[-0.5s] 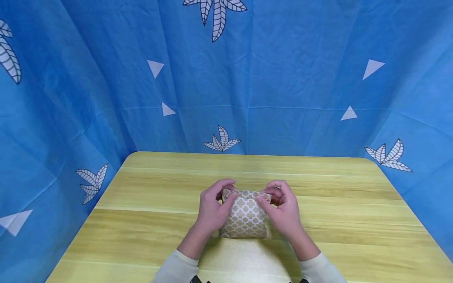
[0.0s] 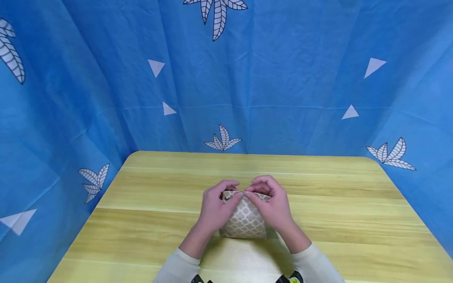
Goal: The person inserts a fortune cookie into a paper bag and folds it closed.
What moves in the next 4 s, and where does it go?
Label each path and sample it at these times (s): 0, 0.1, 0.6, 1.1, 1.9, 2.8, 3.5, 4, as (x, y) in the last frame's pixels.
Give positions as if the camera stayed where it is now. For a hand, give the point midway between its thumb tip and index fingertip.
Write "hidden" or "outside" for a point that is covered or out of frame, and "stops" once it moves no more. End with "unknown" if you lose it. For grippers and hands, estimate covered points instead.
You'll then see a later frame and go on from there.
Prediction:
beige and white patterned paper bag: (244, 215) (244, 216) (243, 215) (243, 209) (243, 211) (246, 209) stops
left hand: (242, 187) (243, 186) (237, 183) (235, 182) (246, 179) (230, 177) (228, 169) (230, 189)
right hand: (250, 188) (250, 187) (262, 187) (270, 186) (261, 191) (268, 189) (263, 193) (264, 194)

